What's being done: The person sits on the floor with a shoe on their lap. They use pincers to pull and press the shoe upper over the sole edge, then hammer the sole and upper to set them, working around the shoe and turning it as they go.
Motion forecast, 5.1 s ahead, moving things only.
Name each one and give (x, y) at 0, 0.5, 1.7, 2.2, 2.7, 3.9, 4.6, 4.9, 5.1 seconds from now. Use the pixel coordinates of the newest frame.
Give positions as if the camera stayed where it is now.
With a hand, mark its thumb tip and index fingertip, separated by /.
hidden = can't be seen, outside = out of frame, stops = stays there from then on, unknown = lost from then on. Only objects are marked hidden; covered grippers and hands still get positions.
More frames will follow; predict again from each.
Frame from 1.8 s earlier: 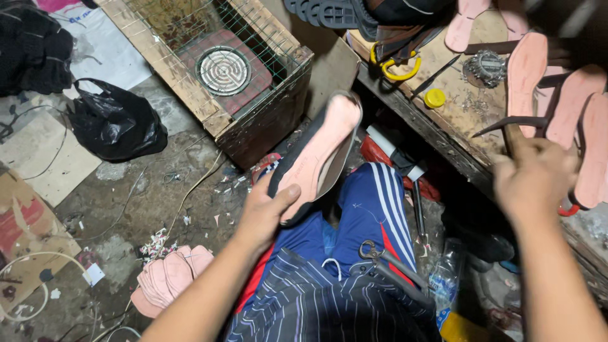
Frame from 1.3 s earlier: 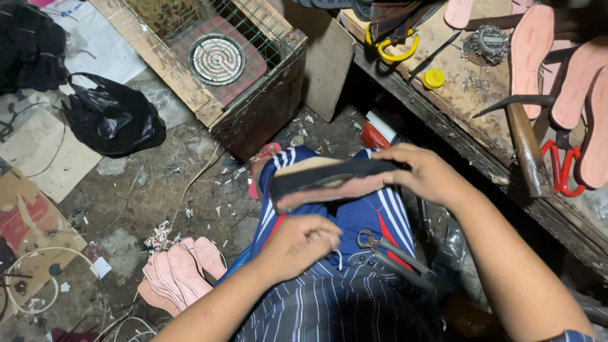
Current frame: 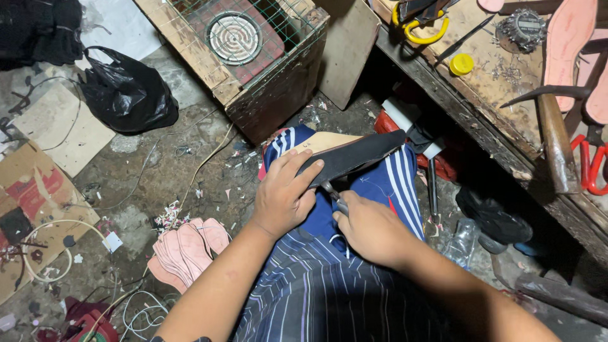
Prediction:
black shoe with pink insole on a last: (344, 157) (349, 156) (361, 157) (363, 161) (360, 151) (367, 151) stops
metal pincers with dark handles: (336, 199) (329, 196) (342, 192) (361, 199) (361, 188) (368, 185) (374, 184) stops
left hand: (311, 191)/(320, 163) (306, 192)/(313, 152) (331, 175)/(338, 143) (336, 183)/(342, 147) (342, 173)/(341, 136) (354, 169)/(350, 130) stops
right hand: (339, 217)/(345, 204) (329, 208)/(336, 201) (347, 210)/(356, 202) (365, 212)/(375, 206) (367, 201)/(376, 197) (371, 199)/(382, 193) (375, 197)/(387, 191) (380, 196)/(392, 184) (379, 195)/(391, 188)

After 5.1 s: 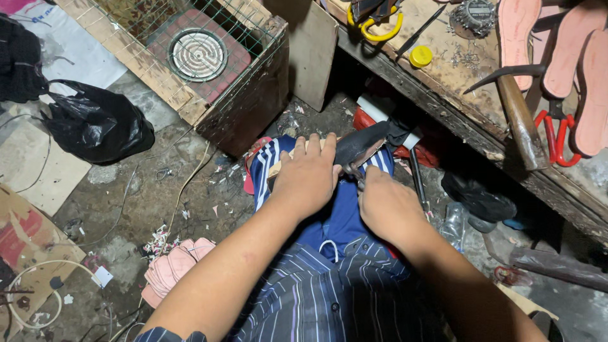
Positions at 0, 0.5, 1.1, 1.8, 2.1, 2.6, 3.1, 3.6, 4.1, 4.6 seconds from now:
metal pincers with dark handles: (360, 181) (365, 180) (373, 174) (373, 187) (375, 198) (367, 183) (364, 182) (368, 181) (372, 178) (388, 240)
left hand: (337, 171)/(328, 135) (345, 165)/(334, 133) (343, 172)/(331, 139) (345, 163)/(343, 134) (341, 178)/(346, 144) (336, 169)/(335, 143) (342, 169)/(337, 144) (348, 171)/(334, 157) (353, 163)/(335, 157) (353, 189)/(338, 147)
right hand: (364, 192)/(375, 184) (367, 192)/(377, 181) (375, 183)/(384, 174) (368, 210)/(365, 191) (372, 205)/(354, 197) (357, 191)/(357, 180) (367, 198)/(374, 185) (369, 196)/(378, 191) (370, 197)/(380, 187) (475, 155)/(510, 126)

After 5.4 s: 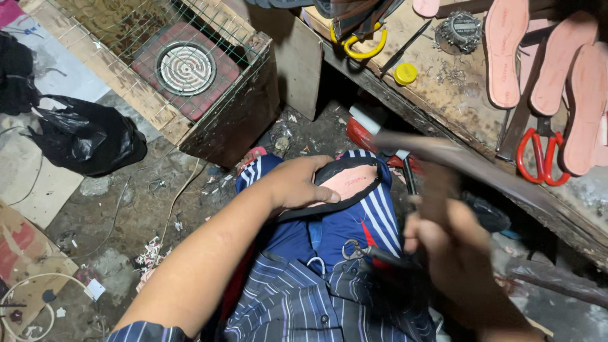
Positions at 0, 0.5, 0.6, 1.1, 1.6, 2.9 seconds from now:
black shoe with pink insole on a last: (334, 187) (331, 188) (331, 187) (317, 191) (324, 186) (313, 184)
cobbler's hammer with wooden handle: (437, 185) (377, 199) (377, 199) (366, 204) (347, 207) (392, 174)
left hand: (334, 202)/(336, 167) (337, 203)/(331, 169) (333, 200)/(320, 167) (298, 203)/(296, 177) (299, 205)/(295, 176) (275, 205)/(280, 175)
right hand: (414, 209)/(411, 196) (382, 221)/(393, 217) (380, 220)/(390, 207) (371, 230)/(387, 220) (354, 225)/(356, 199) (413, 206)/(416, 165)

